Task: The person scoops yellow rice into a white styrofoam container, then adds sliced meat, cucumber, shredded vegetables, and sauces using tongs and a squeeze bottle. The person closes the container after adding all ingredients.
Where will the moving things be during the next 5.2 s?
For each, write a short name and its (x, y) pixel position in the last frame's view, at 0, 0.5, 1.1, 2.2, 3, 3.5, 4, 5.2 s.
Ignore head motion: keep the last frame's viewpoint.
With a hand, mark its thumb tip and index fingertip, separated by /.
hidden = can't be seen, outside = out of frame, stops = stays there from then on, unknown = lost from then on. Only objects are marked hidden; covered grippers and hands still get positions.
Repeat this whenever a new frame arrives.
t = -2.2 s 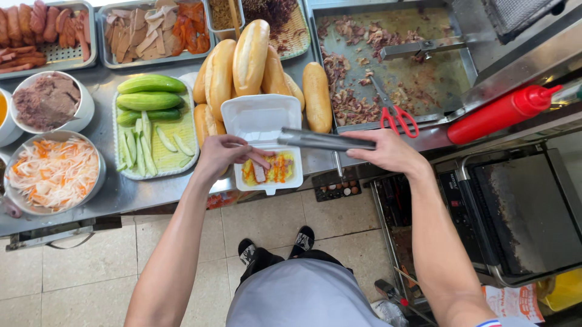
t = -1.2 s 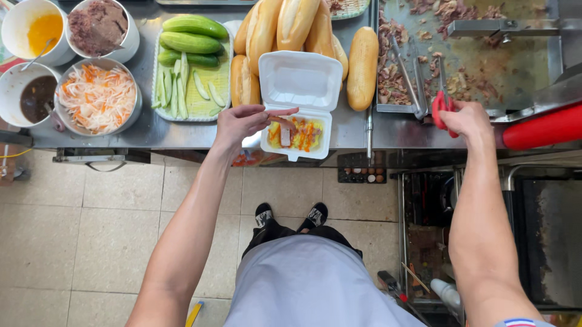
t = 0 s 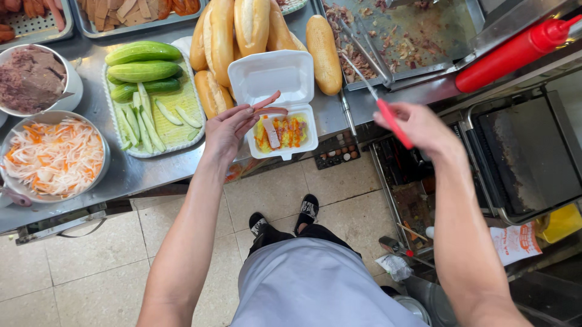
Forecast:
white styrofoam clamshell container: (276, 105) (276, 105) (276, 105) (284, 92) (289, 30) (293, 25) (300, 21) (286, 33)
metal tongs: (366, 53) (366, 53) (366, 53) (366, 53) (375, 44) (375, 41) (416, 21) (416, 31)
red-handled scissors: (380, 104) (311, 154) (307, 153) (372, 78) outside stops
pink sausage strips: (268, 104) (281, 117) (285, 114) (292, 109) (295, 53) (299, 50) (307, 43) (294, 57)
portion of shredded roast meat: hidden hidden hidden hidden hidden hidden (364, 3) (312, 55)
left hand: (247, 110)/(249, 106) (268, 120)/(268, 118) (275, 116)/(270, 109) (246, 108)/(272, 100) (249, 62)/(275, 57) (255, 54)/(277, 45) (263, 49)/(288, 41) (250, 69)/(276, 60)
right hand: (373, 123)/(376, 117) (313, 161)/(302, 168) (309, 162)/(298, 169) (365, 97)/(376, 88) (392, 64)/(397, 49) (385, 60)/(390, 40) (433, 38)/(433, 21) (423, 48)/(427, 31)

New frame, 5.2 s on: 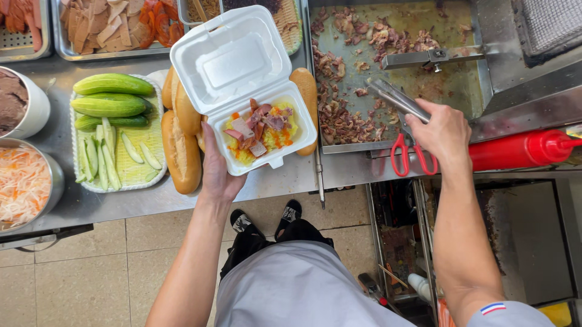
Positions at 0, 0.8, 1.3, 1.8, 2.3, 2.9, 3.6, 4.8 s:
white styrofoam clamshell container: (247, 97) (288, 88) (268, 83) (265, 91) (228, 123) outside (51, 206) (246, 155)
metal tongs: (400, 101) (367, 134) (378, 112) (386, 123) (314, 153) (154, 161) (157, 140) (350, 133)
pink sausage strips: (256, 118) (295, 103) (274, 99) (273, 105) (242, 136) (24, 232) (107, 200) hidden
portion of shredded roast meat: (276, 118) (309, 104) (293, 96) (291, 103) (268, 118) (78, 206) (159, 183) (268, 162)
left hand: (204, 127)/(237, 118) (246, 113)/(277, 108) (227, 110)/(261, 95) (224, 119)/(257, 109) (192, 154)/(223, 124) outside/(6, 231) (53, 232)/(97, 199) (223, 169)/(219, 166)
right hand: (404, 120)/(413, 101) (397, 158)/(393, 124) (391, 129)/(396, 108) (412, 145)/(408, 117) (352, 158)/(339, 128) (182, 161)/(181, 145) (198, 159)/(211, 132) (410, 127)/(423, 122)

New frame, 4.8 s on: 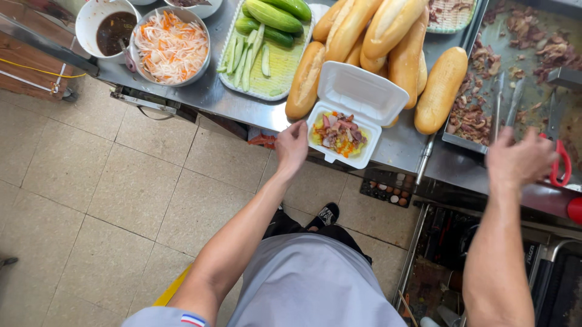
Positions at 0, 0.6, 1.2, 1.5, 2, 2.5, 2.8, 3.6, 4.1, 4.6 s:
white styrofoam clamshell container: (352, 114) (352, 114) (352, 114) (352, 114) (352, 114) (352, 114) (352, 114) (351, 99) (331, 80) (218, 106)
metal tongs: (505, 111) (505, 111) (505, 111) (505, 111) (505, 111) (505, 111) (505, 111) (505, 111) (505, 111) (451, 78)
red-handled scissors: (553, 141) (525, 128) (512, 131) (526, 143) (341, 177) (328, 173) (341, 169) (424, 134) (520, 132) (516, 164)
cucumber strips: (266, 60) (256, 67) (258, 73) (254, 66) (328, 112) (326, 122) (323, 122) (348, 125) (336, 113) (229, 139)
left hand: (303, 122)/(298, 120) (254, 80)/(249, 78) (249, 84)/(249, 81) (252, 84)/(247, 74) (313, 116)/(317, 107) (310, 117)/(311, 111) (306, 114)/(301, 108) (308, 108)/(332, 104) (283, 99)/(316, 87) (180, 142)/(213, 115)
right hand: (512, 136)/(531, 135) (525, 145)/(545, 136) (495, 146)/(521, 143) (501, 156)/(519, 152) (342, 182)/(327, 182) (328, 178)/(317, 182) (339, 179)/(337, 175) (415, 136)/(420, 123) (499, 136)/(529, 129) (460, 102)/(479, 84)

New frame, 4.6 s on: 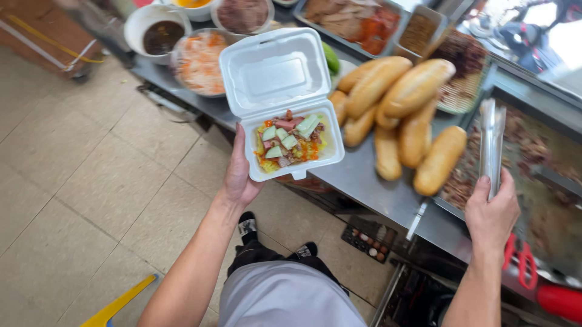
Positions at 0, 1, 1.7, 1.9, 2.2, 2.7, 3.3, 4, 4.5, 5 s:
white styrofoam clamshell container: (283, 107) (27, 87) (73, 56) (107, 44) (141, 38) (197, 36) (225, 35) (200, 5) outside outside
metal tongs: (491, 150) (183, 77) (146, 33) (148, 64) (204, 77) (250, 90) (367, 77) outside outside outside
cucumber strips: (288, 136) (90, 116) (129, 87) (160, 75) hidden hidden hidden hidden hidden hidden
clump of shredded carrot and radish: hidden (170, 68) (115, 8) (118, 48) (200, 84) (238, 90) (252, 86) (237, 63) (235, 41) (228, 41)
left hand: (237, 126)/(269, 115) (38, 120)/(80, 101) (77, 90)/(120, 72) (111, 76)/(152, 61) (137, 71)/(178, 60) (180, 66)/(222, 63) (193, 65)/(231, 58) (172, 38)/(211, 29) (171, 15)/(212, 10) (167, 13)/(206, 9)
right hand: (480, 179)/(498, 169) (212, 91)/(216, 76) (200, 68)/(209, 44) (203, 92)/(214, 69) (247, 110)/(260, 84) (285, 136)/(299, 105) (380, 111)/(400, 94) outside outside outside

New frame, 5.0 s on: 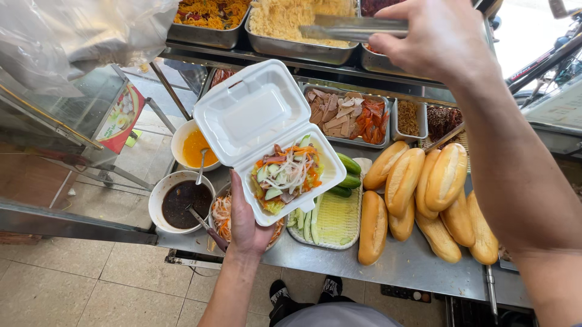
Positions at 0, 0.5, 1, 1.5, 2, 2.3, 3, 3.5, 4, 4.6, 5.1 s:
white styrofoam clamshell container: (270, 145) (273, 142) (282, 145) (295, 144) (308, 140) (315, 144) (325, 145) (322, 150) (254, 172) (147, 292) (112, 312)
metal tongs: (356, 29) (359, 18) (386, 19) (419, 5) (400, 176) (425, 179) (433, 180) (424, 176) (377, 181) (325, 205) (327, 207)
metal ladle with brown handle: (204, 224) (204, 224) (204, 224) (204, 224) (204, 224) (204, 224) (204, 224) (204, 224) (204, 224) (204, 224) (186, 223)
clump of shredded carrot and radish: (289, 172) (292, 169) (299, 172) (310, 169) hidden hidden hidden hidden hidden hidden hidden
clump of pale pork floss: hidden hidden (328, 23) (347, 7) (327, 162) (332, 168) (342, 172) (340, 176) (275, 198) (187, 304) (157, 317)
left hand: (234, 172)/(261, 149) (238, 171)/(264, 148) (249, 175)/(272, 152) (261, 171)/(282, 147) (283, 168)/(301, 148) (316, 177)/(311, 154) (329, 186)/(318, 159) (327, 198)/(316, 169) (226, 216)/(242, 181) outside/(141, 303) outside
right hand: (379, 40)/(385, 15) (374, 30)/(379, 3) (408, 32)/(411, 17) (437, 20)/outside (444, 194)/(434, 161) (450, 207)/(446, 175) (456, 209)/(458, 180) (445, 209)/(447, 180) (397, 203)/(395, 187) (302, 226)/(297, 205) (211, 206)/(209, 196)

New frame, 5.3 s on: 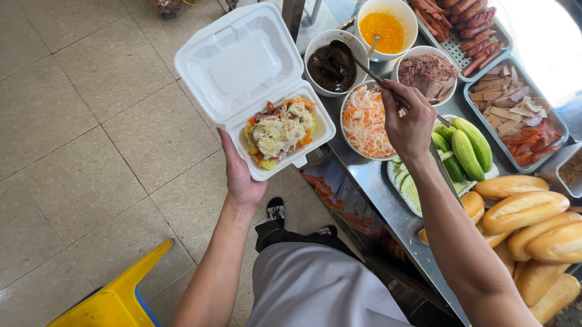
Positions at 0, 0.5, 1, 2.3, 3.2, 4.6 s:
white styrofoam clamshell container: (261, 101) (257, 96) (269, 80) (253, 94) (446, 227) (492, 319)
metal ladle with brown handle: (371, 74) (388, 70) (388, 120) (386, 82) (370, 99) (370, 99)
clump of pale pork floss: (279, 132) (278, 120) hidden (281, 119) hidden hidden
left hand: (223, 133)/(245, 107) (220, 128)/(240, 102) (237, 120)/(252, 98) (211, 137)/(234, 102) (435, 153)/(459, 194) (485, 292)/(493, 300)
right hand: (387, 93)/(389, 83) (440, 86)/(433, 82) (475, 134)/(462, 135) (426, 118)/(426, 107) (473, 234)/(475, 203) outside/(515, 323)

